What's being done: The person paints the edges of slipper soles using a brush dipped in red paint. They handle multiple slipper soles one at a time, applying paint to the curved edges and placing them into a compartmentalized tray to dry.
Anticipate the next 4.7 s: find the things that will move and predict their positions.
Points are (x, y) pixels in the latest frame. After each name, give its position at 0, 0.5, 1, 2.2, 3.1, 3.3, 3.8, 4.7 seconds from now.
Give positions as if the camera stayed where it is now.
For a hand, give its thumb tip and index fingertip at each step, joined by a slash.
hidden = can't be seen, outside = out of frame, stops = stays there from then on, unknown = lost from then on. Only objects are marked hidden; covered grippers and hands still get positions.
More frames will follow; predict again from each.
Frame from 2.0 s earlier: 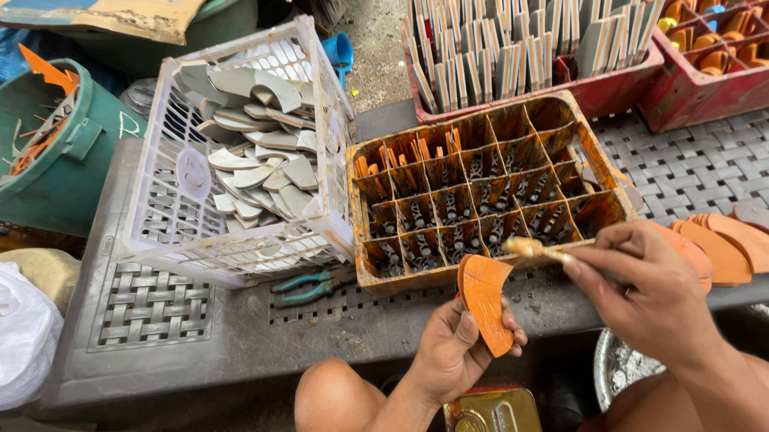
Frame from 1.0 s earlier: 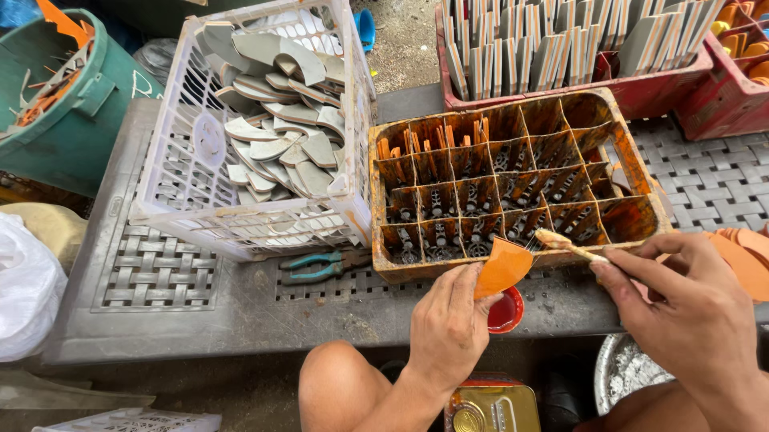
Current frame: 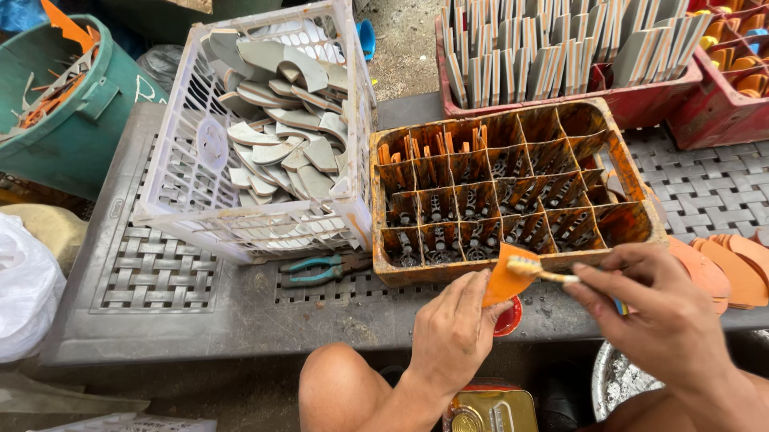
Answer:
toothbrush: (553, 276) (542, 291) (577, 264) (576, 280) (538, 264) (533, 264) (568, 233) (500, 96)
curved orange sole pieces: (508, 276) (499, 271) (509, 275) (465, 276) (434, 265) (429, 262) (464, 253) hidden
left hand: (503, 304)/(483, 271) (500, 301)/(473, 268) (501, 304)/(483, 270) (474, 297)/(484, 258) (441, 285)/(448, 248) (442, 285)/(450, 249) (461, 302)/(478, 252) (475, 294)/(477, 294)
right hand: (571, 287)/(581, 269) (568, 301)/(570, 283) (587, 281)/(590, 260) (510, 299)/(511, 278) (477, 276)/(477, 256) (474, 277)/(473, 257) (499, 262)/(498, 235) (512, 128)/(513, 119)

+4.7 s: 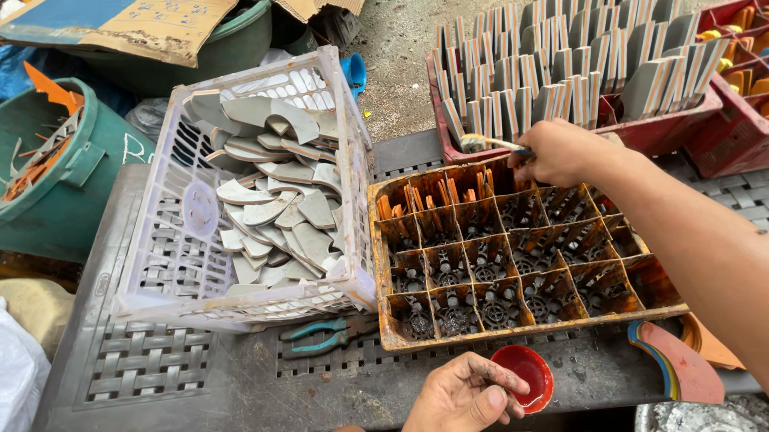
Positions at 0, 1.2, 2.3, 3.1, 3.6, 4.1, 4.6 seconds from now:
toothbrush: (502, 144) (529, 144) (460, 370) (467, 373) stops
left hand: (500, 387)/(501, 381) (511, 392)/(511, 385) (445, 350)/(483, 334) (456, 349)/(496, 351) (458, 348)/(497, 351) (463, 349)/(500, 354) (465, 350)/(501, 354)
right hand: (519, 178)/(518, 167) (524, 174)/(527, 155) (525, 180)/(525, 171) (506, 195)/(508, 180) (504, 189)/(506, 176) (512, 166)/(512, 159) (519, 186)/(516, 178)

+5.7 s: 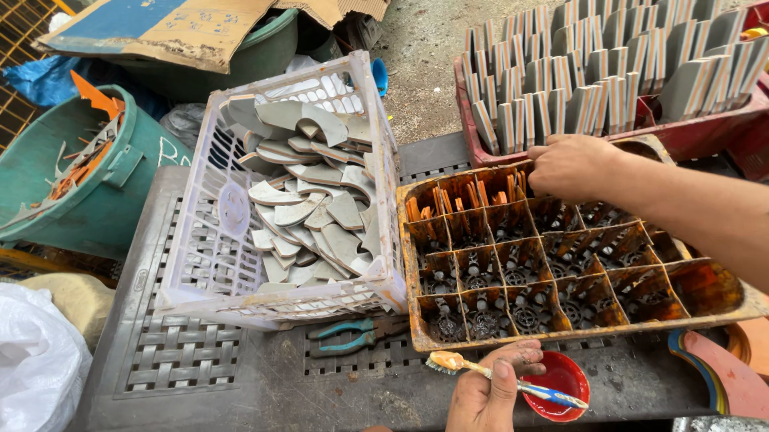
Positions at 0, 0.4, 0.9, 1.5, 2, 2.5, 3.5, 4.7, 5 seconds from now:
toothbrush: (505, 380) (505, 380) (510, 381) (511, 381) (509, 381) (507, 384) outside outside outside
curved pinkish sole piece: (731, 373) (731, 373) (731, 373) (731, 373) (731, 373) (731, 373) (731, 373) outside (724, 380)
stack of yellow and blue sole pieces: (710, 380) (710, 380) (710, 380) (710, 380) (710, 380) (710, 380) (710, 380) outside outside
left hand: (500, 353)/(535, 361) (502, 357)/(532, 360) (504, 359)/(537, 362) (505, 357)/(537, 362) (506, 358)/(536, 363) (503, 360)/(534, 365) outside/(703, 413) outside/(740, 396) outside/(697, 381)
right hand: (557, 193)/(557, 187) (564, 191)/(555, 189) (549, 187)/(540, 174) (556, 193)/(532, 187) (570, 189)/(562, 187) (553, 183)/(542, 178) outside outside (740, 400)/(714, 366)

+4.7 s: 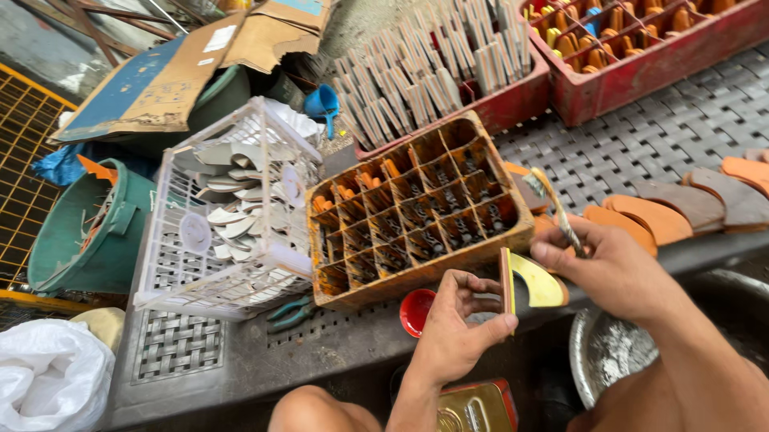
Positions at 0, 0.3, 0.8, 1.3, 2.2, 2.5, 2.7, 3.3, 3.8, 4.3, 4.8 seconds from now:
toothbrush: (560, 214) (508, 240) (563, 227) (545, 228) (499, 294) (493, 292) (522, 263) (460, 274) (460, 265) (442, 315) (436, 299)
curved pinkish sole piece: (506, 282) (477, 276) (425, 271) (423, 281) (361, 310) (357, 332) (358, 333) (422, 310) (425, 313) (330, 289) (332, 291)
stack of yellow and blue sole pieces: (536, 281) (488, 275) (540, 278) (533, 276) (515, 275) stops
curved reddish-brown sole piece: hidden hidden hidden hidden hidden hidden (482, 297) (424, 312) (426, 315) (331, 289) (332, 290)
left hand: (514, 319)/(484, 284) (483, 315)/(452, 278) (429, 306)/(409, 280) (421, 298)/(415, 286) (351, 327)/(335, 326) (346, 346)/(342, 341) (352, 339)/(350, 338) (410, 329)/(396, 323) (418, 357)/(409, 334) (342, 324)/(329, 310) (346, 323)/(332, 311)
right hand: (537, 250)/(535, 246) (486, 287)/(487, 272) (547, 268)/(561, 258) (534, 254)/(550, 244) (495, 301)/(490, 280) (491, 299)/(491, 278) (481, 299)/(492, 293) (431, 312)/(438, 275) (433, 297)/(429, 269) (459, 331)/(454, 309) (463, 326)/(448, 300)

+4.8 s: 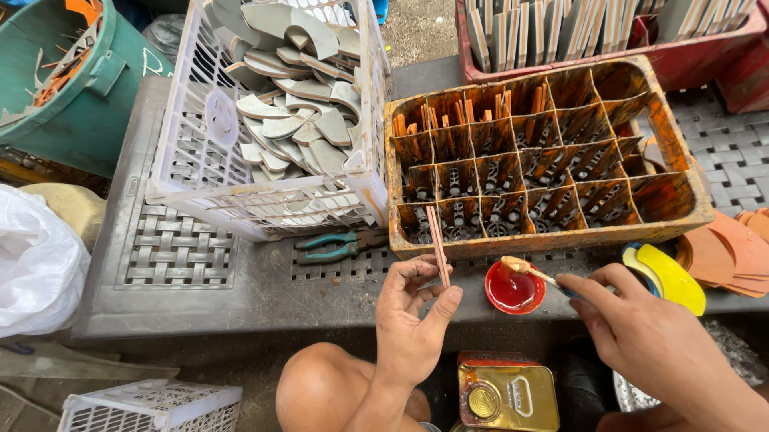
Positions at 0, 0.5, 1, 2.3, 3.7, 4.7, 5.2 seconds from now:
toothbrush: (548, 278) (541, 320) (533, 337) (559, 221) (559, 219) (561, 230) (558, 273)
curved pinkish sole piece: (437, 247) (445, 241) (451, 238) (500, 234) (505, 231) (509, 230) (519, 251)
curved reddish-brown sole piece: (441, 247) (449, 241) (454, 238) hidden hidden hidden hidden
left hand: (457, 293)/(436, 273) (467, 284)/(446, 265) (471, 282)/(446, 262) (488, 267)/(488, 219) (501, 260)/(483, 221) (497, 262)/(486, 224) (480, 271)/(504, 224)
right hand: (585, 319)/(564, 284) (562, 339)/(551, 319) (564, 348)/(549, 339) (561, 241)/(548, 217) (587, 232)/(574, 212) (585, 238)/(576, 216) (568, 281)/(569, 256)

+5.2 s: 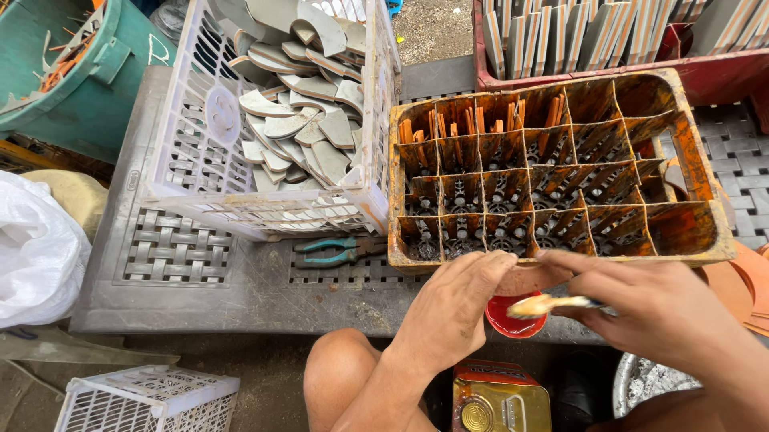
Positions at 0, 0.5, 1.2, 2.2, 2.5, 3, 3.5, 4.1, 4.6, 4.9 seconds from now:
toothbrush: (567, 302) (630, 299) (584, 254) (599, 234) (597, 282) (612, 227) (582, 268) (583, 279) (609, 248) (609, 252)
left hand: (482, 298)/(510, 254) (525, 304)/(521, 236) (498, 299)/(538, 295) (512, 312)/(548, 307) (495, 298)/(534, 285) (504, 307)/(543, 295) (521, 297)/(499, 259) (527, 305)/(509, 266) (526, 312)/(509, 271) (522, 306)/(504, 270)
right hand: (577, 312)/(581, 286) (555, 316)/(585, 309) (593, 268)/(599, 257) (612, 257)/(620, 238) (618, 292)/(610, 273) (620, 246)/(624, 235) (597, 281)/(609, 262) (598, 292)/(604, 277) (611, 261)/(621, 242) (612, 272)/(623, 253)

